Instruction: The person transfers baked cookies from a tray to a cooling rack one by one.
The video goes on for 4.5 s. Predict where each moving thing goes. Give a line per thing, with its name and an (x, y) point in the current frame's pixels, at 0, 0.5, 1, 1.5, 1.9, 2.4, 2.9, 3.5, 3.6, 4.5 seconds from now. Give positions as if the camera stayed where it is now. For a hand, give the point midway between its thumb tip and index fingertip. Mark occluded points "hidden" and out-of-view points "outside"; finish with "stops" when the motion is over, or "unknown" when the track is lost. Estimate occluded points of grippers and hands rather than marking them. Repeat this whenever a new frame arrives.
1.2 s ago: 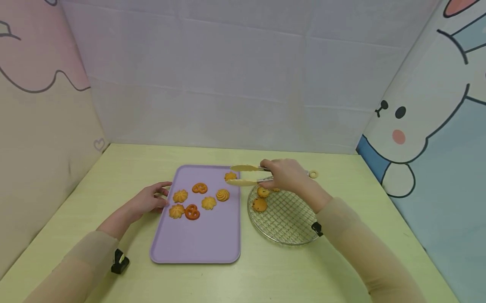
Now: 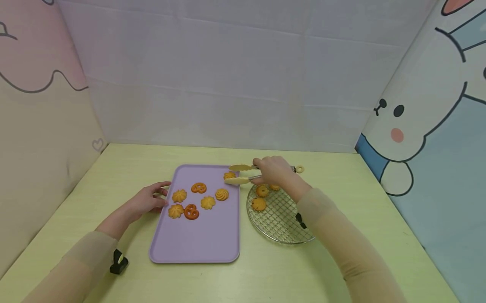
yellow-tipped kitchen tongs: (253, 173) (252, 173) (251, 172) (251, 173) (250, 175) (253, 174) (259, 172) (273, 168) (276, 168) (302, 180)
flower-shaped golden cookie: (230, 177) (230, 177) (230, 177) (228, 178) (226, 179) (225, 178) (229, 174) (239, 171) (241, 171) (262, 177)
right hand: (253, 176) (251, 174) (251, 175) (251, 176) (249, 178) (251, 177) (258, 174) (271, 172) (274, 172) (300, 184)

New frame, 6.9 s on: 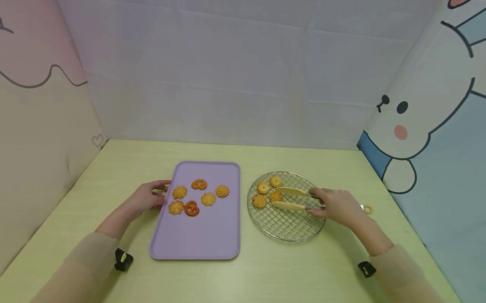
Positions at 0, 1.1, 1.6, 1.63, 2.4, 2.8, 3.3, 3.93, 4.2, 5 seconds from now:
yellow-tipped kitchen tongs: (311, 201) (311, 194) (304, 192) (303, 192) (282, 185) (267, 186) (257, 185) (252, 186) stops
right hand: (308, 204) (308, 197) (300, 193) (299, 193) (279, 188) (264, 189) (254, 188) (249, 187) stops

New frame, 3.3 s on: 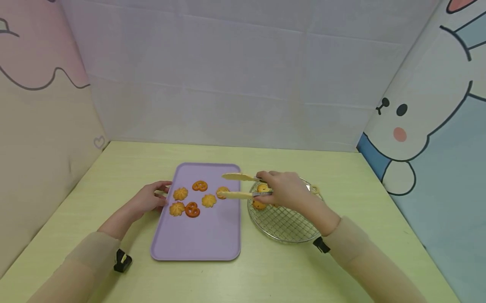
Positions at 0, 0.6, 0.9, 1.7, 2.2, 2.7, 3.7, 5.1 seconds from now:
yellow-tipped kitchen tongs: (257, 187) (252, 188) (252, 188) (250, 188) (251, 188) (254, 187) (273, 180) (321, 183)
round swirl cookie: (222, 193) (222, 193) (222, 193) (222, 193) (223, 192) (226, 191) (239, 183) (280, 178)
right hand: (255, 189) (249, 188) (249, 189) (248, 190) (248, 190) (252, 190) (270, 183) (318, 186)

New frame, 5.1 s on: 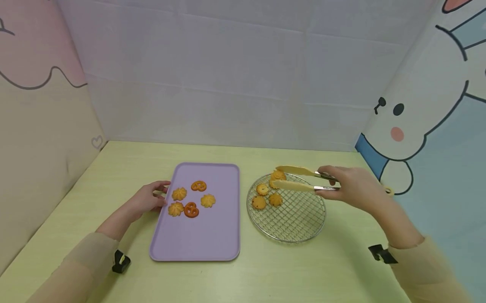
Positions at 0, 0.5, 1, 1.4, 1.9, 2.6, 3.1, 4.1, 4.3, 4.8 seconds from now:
yellow-tipped kitchen tongs: (320, 182) (330, 187) (328, 192) (324, 193) (321, 193) (325, 190) (322, 185) (310, 178) (306, 178) (292, 180)
round swirl cookie: (279, 177) (291, 180) (292, 185) (290, 189) stops
right hand: (317, 185) (327, 190) (325, 194) (321, 196) (320, 196) (322, 193) (320, 188) (308, 180) (305, 181) (289, 183)

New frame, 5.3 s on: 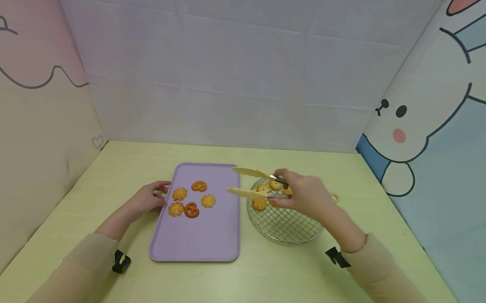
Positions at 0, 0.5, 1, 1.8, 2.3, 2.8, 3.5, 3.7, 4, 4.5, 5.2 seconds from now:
yellow-tipped kitchen tongs: (273, 187) (256, 191) (242, 197) (237, 199) (236, 199) (236, 200) (243, 198) (247, 198) (252, 195) (265, 196) (292, 195)
flower-shaped golden cookie: (208, 201) (208, 201) (208, 201) (208, 201) (208, 201) (207, 201) (212, 202) (213, 201) (219, 198) (228, 197) (250, 195)
right hand: (271, 189) (254, 194) (240, 200) (234, 202) (234, 202) (233, 203) (241, 203) (244, 201) (250, 198) (263, 199) (290, 199)

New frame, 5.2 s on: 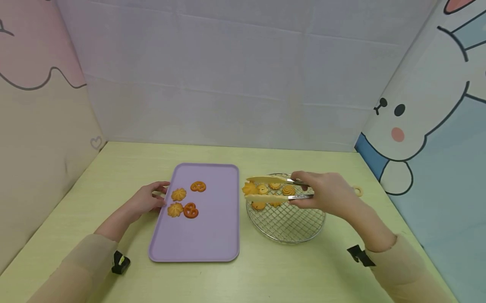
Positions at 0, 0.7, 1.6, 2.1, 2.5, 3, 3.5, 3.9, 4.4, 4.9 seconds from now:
yellow-tipped kitchen tongs: (292, 189) (309, 198) (306, 212) (303, 214) (303, 214) (305, 210) (304, 203) (298, 196) (285, 187) (264, 182)
flower-shaped golden cookie: (251, 189) (266, 198) (268, 215) stops
right hand: (291, 193) (306, 200) (304, 214) (300, 216) (299, 216) (303, 212) (301, 205) (295, 198) (281, 190) (262, 184)

